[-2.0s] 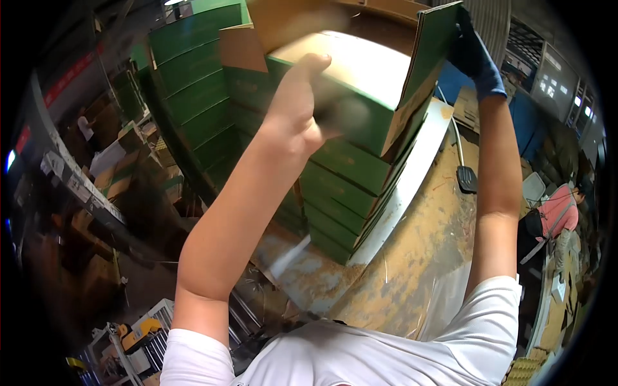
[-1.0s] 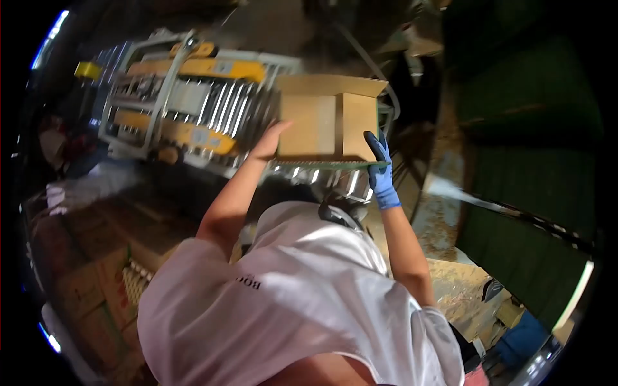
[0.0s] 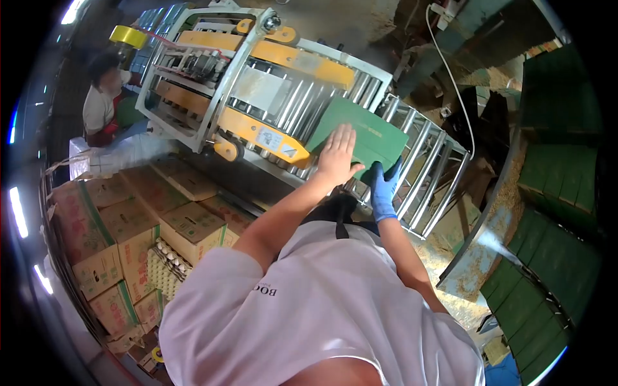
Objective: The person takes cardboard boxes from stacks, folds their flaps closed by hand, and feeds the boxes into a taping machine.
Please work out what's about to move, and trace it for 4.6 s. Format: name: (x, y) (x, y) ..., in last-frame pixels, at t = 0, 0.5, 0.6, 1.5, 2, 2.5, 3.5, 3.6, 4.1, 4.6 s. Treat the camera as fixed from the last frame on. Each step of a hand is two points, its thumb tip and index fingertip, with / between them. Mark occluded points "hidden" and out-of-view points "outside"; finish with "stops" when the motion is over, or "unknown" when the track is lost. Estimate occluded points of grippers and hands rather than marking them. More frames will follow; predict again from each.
green cardboard box: (359, 138) (314, 108) (313, 112) hidden hidden hidden hidden hidden hidden hidden
green cardboard box: (543, 359) (543, 359) (543, 359) hidden hidden hidden (386, 162) (386, 160) (375, 158) (370, 127)
left hand: (364, 162)/(353, 129) (342, 143)/(343, 123) (363, 152)/(364, 135) unknown
right hand: (378, 164)/(397, 157) (354, 167)/(356, 160) (387, 199)/(391, 181) unknown

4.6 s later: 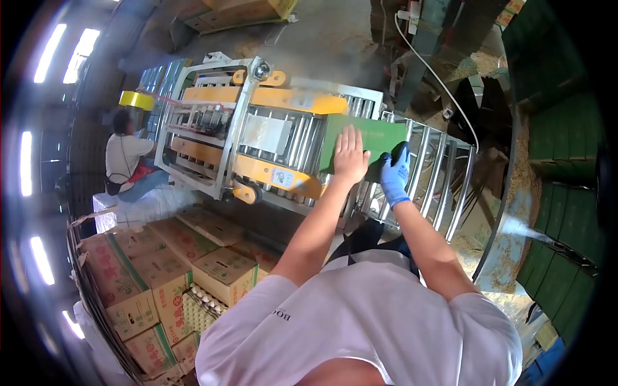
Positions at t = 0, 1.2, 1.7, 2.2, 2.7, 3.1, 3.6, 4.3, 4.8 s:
green cardboard box: (365, 148) (524, 376) hidden hidden hidden hidden hidden hidden hidden
green cardboard box: hidden hidden hidden hidden (426, 210) (382, 188) (381, 184) (328, 148) (363, 187)

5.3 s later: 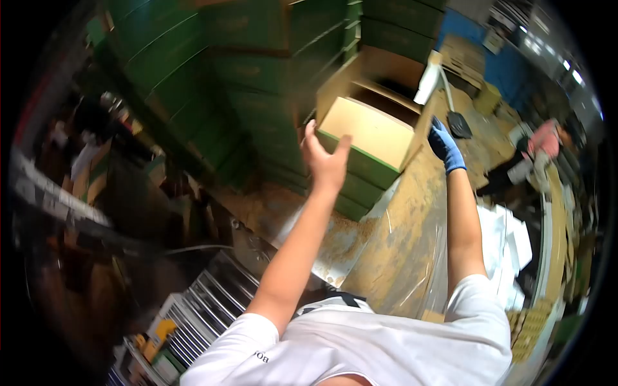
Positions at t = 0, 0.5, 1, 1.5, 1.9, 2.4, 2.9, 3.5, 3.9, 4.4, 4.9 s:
green cardboard box: (372, 125) (378, 108) (281, 218) (202, 330) (184, 340) (188, 339) (159, 357) (167, 362) (167, 362) hidden hidden
green cardboard box: (355, 187) (355, 187) (355, 187) (355, 187) (355, 187) (355, 187) (355, 187) (355, 187) (355, 187) (369, 149) (357, 150)
left hand: (345, 139)/(310, 126) (337, 134)/(303, 133) (242, 245)/(207, 234) (201, 333)/(192, 333) (187, 340)/(180, 332) (214, 342)/(196, 330) (188, 347)/(176, 341) (243, 309)/(237, 300) (330, 160)/(311, 149) (340, 152)/(318, 142) (330, 154)/(309, 140)
right hand: (428, 120)/(424, 110) (428, 101)/(428, 88) (327, 194)/(333, 155) (233, 318)/(223, 303) (221, 326)/(220, 310) (217, 320)/(219, 303) (199, 349)/(198, 332) (262, 302)/(258, 293) (420, 147)/(422, 137) (418, 133)/(416, 125) (427, 129)/(431, 114)

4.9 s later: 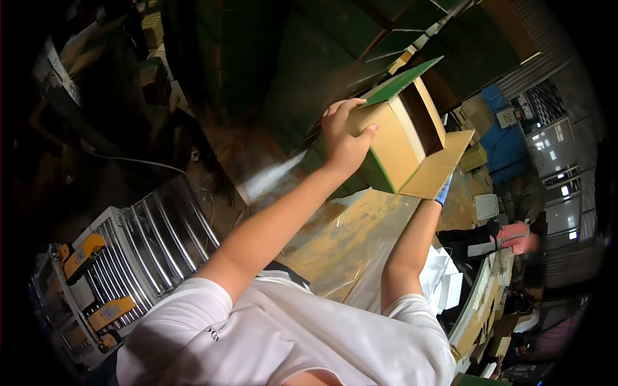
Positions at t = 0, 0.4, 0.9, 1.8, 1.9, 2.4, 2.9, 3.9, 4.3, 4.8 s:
green cardboard box: (401, 135) (219, 210) (131, 262) (104, 270) (101, 269) (88, 278) (89, 284) hidden hidden hidden
green cardboard box: hidden (358, 153) (358, 153) (358, 153) (358, 153) (358, 153) (358, 153) (375, 141) (345, 152) (158, 245)
left hand: (368, 126)/(358, 103) (188, 214)/(182, 200) (121, 262)/(116, 251) (126, 269)/(109, 261) (124, 266)/(108, 257) (108, 272)/(96, 265) (184, 247)/(179, 234) (334, 141)/(321, 137) (288, 155)/(297, 151) (137, 245)/(134, 242)
right hand: (440, 151)/(446, 141) (293, 202)/(310, 170) (175, 263)/(170, 248) (139, 263)/(146, 246) (136, 260)/(143, 244) (124, 285)/(125, 268) (229, 241)/(225, 234) (406, 156)/(419, 139) (404, 159)/(408, 141) (201, 249)/(199, 226)

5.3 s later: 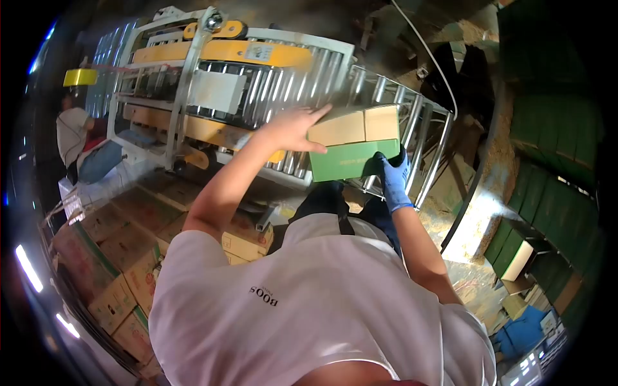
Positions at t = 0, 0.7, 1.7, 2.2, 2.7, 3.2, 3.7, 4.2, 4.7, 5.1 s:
green cardboard box: (355, 143) (311, 123) (282, 101) (251, 102) (251, 102) hidden hidden hidden hidden hidden
green cardboard box: (516, 261) (516, 261) (516, 261) (516, 261) (516, 261) (521, 256) (525, 255) (514, 253) (508, 252) (527, 279)
left hand: (320, 150)/(327, 108) (338, 153)/(342, 124) (312, 115)/(305, 103) (319, 133)/(318, 113) (512, 254)/(525, 234) (524, 267)/(530, 263) (533, 244)/(539, 234) (514, 247)/(520, 233) (514, 244)/(508, 233) (524, 291)/(526, 261)
right hand: (379, 156)/(397, 145) (352, 138)/(363, 129) (310, 136)/(331, 122) (380, 171)/(376, 161) (515, 302)/(517, 300) (526, 283)/(532, 283) (528, 257)/(537, 261) (528, 255)/(529, 250) (530, 251)/(525, 246) (548, 279)/(541, 281)

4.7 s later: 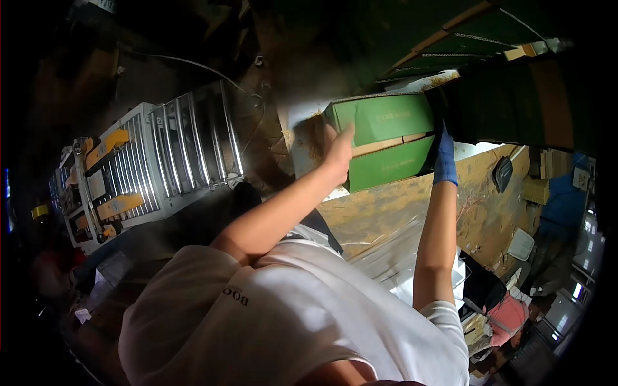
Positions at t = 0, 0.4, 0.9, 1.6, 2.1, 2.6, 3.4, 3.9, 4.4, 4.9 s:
green cardboard box: (384, 140) (403, 145) (155, 160) (88, 179) (102, 182) (102, 182) hidden hidden hidden hidden
green cardboard box: hidden hidden (365, 143) (365, 143) (365, 143) (372, 136) (366, 135) (285, 141) (117, 167) (99, 174)
left hand: (353, 123)/(346, 119) (376, 167)/(347, 123) (151, 162)/(147, 146) (128, 167)/(118, 165) (311, 169)/(326, 151) (333, 124)/(345, 114) (344, 135)/(314, 112) (261, 129)/(253, 129) (124, 157)/(115, 152) (138, 156)/(137, 146)
right hand: (441, 115)/(437, 116) (479, 115)/(478, 130) (207, 137)/(218, 122) (125, 170)/(137, 166) (382, 205)/(405, 191) (372, 145)/(392, 126) (391, 123)/(405, 124) (327, 126)/(360, 117) (135, 158)/(148, 145) (129, 149)/(135, 132)

